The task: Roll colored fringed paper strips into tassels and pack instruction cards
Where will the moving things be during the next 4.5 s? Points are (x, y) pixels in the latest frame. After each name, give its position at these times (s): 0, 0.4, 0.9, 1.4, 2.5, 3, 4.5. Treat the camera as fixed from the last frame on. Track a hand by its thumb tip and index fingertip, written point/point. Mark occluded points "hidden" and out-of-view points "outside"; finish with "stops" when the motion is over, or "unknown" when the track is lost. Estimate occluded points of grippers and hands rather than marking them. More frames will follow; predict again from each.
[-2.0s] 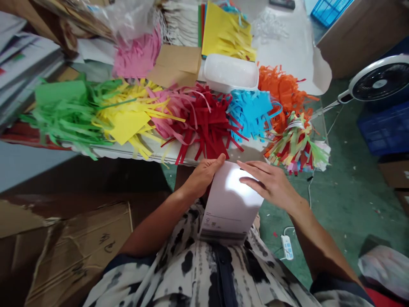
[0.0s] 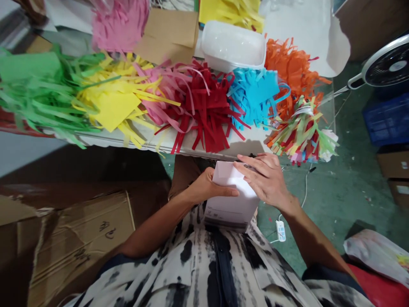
white printed packaging envelope: (233, 197) (233, 197) (235, 197) (236, 196) (234, 188) stops
left hand: (240, 194)/(237, 183) (238, 194)/(238, 182) (240, 196)/(242, 182) (239, 194)/(241, 178) (241, 187)/(237, 178) (239, 185)/(236, 178) (233, 162)/(230, 168)
right hand: (246, 176)/(234, 164) (247, 176)/(235, 164) (247, 173)/(244, 157) (245, 175)/(242, 164) stops

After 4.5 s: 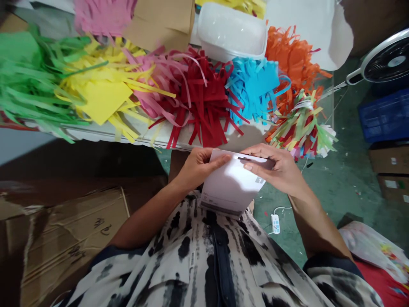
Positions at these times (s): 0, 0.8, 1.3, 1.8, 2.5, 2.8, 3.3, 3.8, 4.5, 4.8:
white printed packaging envelope: (233, 183) (225, 178) (229, 128) (227, 114) hidden hidden hidden hidden hidden hidden
brown backing paper sheet: (161, 23) (161, 23) (160, 16) (170, 10) outside (222, 25) (229, 50) (226, 85) (230, 94) (221, 123)
left hand: (231, 157)/(227, 164) (203, 124)/(224, 105) outside unknown
right hand: (244, 167)/(243, 159) (258, 121)/(249, 120) (251, 60)/(252, 59) (248, 72)/(239, 56) unknown

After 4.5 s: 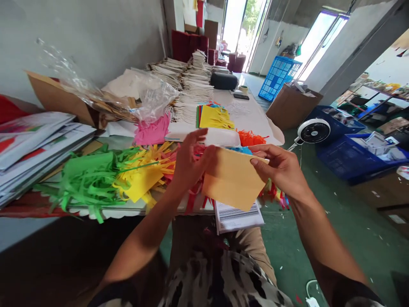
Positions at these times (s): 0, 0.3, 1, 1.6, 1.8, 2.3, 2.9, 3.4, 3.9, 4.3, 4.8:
white printed packaging envelope: (238, 215) (238, 215) (238, 215) (238, 215) (238, 215) (238, 215) (238, 215) (238, 215) (244, 186) hidden (343, 177)
brown backing paper sheet: (234, 177) (232, 191) (219, 197) (169, 173) (171, 172) stops
small clear sticker: hidden hidden hidden (244, 151) (231, 158) (225, 160) (223, 163) (224, 161) hidden hidden hidden
left hand: (220, 148)/(217, 136) (235, 164)/(234, 169) (234, 164)/(226, 176) (184, 144)/(183, 146) (189, 145)/(190, 143) (222, 162)/(219, 160) (221, 162)/(219, 161) (222, 161)/(221, 161) (212, 204)/(235, 195) (239, 189)/(246, 166) (237, 156)/(234, 156)
right hand: (250, 161)/(249, 151) (244, 169)/(241, 155) (242, 170)/(235, 167) (248, 155)/(248, 154) (233, 158)/(237, 159) (229, 161)/(231, 164) (227, 164)/(226, 166) (230, 164)/(226, 159) (255, 205)/(241, 195) (280, 178)/(272, 171) (276, 185)/(264, 176)

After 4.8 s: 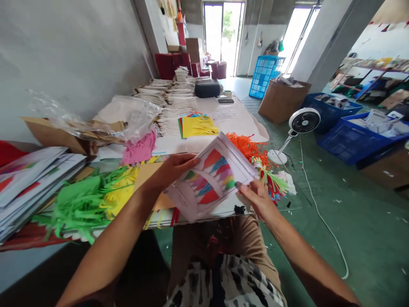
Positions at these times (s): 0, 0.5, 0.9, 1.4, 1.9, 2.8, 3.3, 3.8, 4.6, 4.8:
white printed packaging envelope: (211, 177) (197, 187) (194, 190) (188, 189) (192, 182) (213, 169) (239, 194) (223, 177) (252, 178) (231, 203)
multicolored tassel bundle: (273, 182) (273, 182) (259, 176) (231, 196) (235, 205) (236, 221) hidden hidden hidden hidden
left hand: (201, 162)/(205, 162) (229, 174)/(224, 157) (226, 191)/(221, 182) (219, 191)/(221, 189) (215, 188)/(217, 190) (202, 169)/(201, 166) (226, 189)/(223, 185) (210, 177)/(209, 173) (238, 242)/(241, 234) (227, 226)/(218, 200)
right hand: (241, 184)/(235, 177) (239, 193)/(234, 193) (256, 175)/(266, 163) (237, 202)/(237, 182) (250, 216)/(236, 199) (243, 204)/(238, 204) unknown

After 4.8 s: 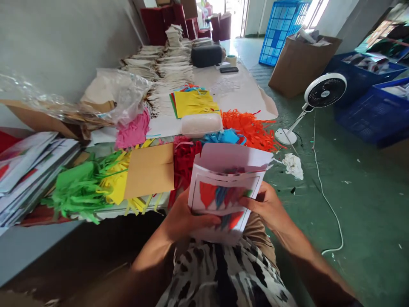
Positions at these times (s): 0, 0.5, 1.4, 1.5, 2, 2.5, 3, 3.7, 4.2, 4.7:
white printed packaging envelope: (225, 193) (214, 196) (218, 231) (218, 232) (214, 227) (216, 226) (213, 228) (219, 229) (222, 226) (229, 226)
left hand: (218, 218)/(211, 188) (216, 222)/(211, 208) (198, 225)/(191, 210) (195, 223)/(189, 210) (200, 219)/(184, 207) (192, 207)/(194, 205) (194, 201)/(189, 196) (199, 205)/(201, 200) (225, 216)/(207, 192) (239, 221)/(217, 189)
right hand: (237, 204)/(235, 188) (225, 213)/(225, 203) (239, 217)/(245, 205) (239, 217)/(245, 204) (236, 220)/(234, 203) (240, 213)/(237, 205) (238, 206)/(234, 203) (239, 204)/(239, 201) (242, 202)/(241, 199) (249, 203)/(244, 202)

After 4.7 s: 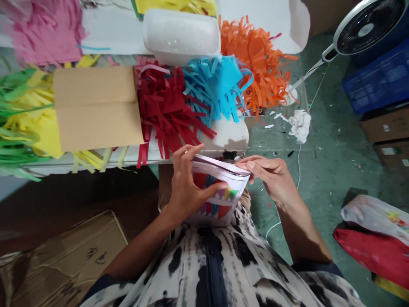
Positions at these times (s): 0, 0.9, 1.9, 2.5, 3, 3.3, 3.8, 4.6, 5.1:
white printed packaging envelope: (216, 191) (214, 195) (206, 192) (199, 198) (198, 196) (198, 195) (196, 195) (196, 196) (193, 198)
left hand: (228, 186)/(204, 147) (218, 189)/(199, 148) (195, 179)/(188, 161) (187, 178)/(187, 170) (187, 178)/(181, 160) (189, 180)/(179, 159) (189, 181)/(180, 165) (188, 182)/(180, 168) (185, 181)/(181, 169)
right hand: (244, 167)/(238, 166) (217, 169)/(211, 164) (220, 163)/(207, 159) (214, 169)/(200, 168) (212, 169)/(198, 165) (213, 166)/(197, 165) (214, 165)/(198, 165) (214, 166)/(196, 167) (209, 166)/(188, 167)

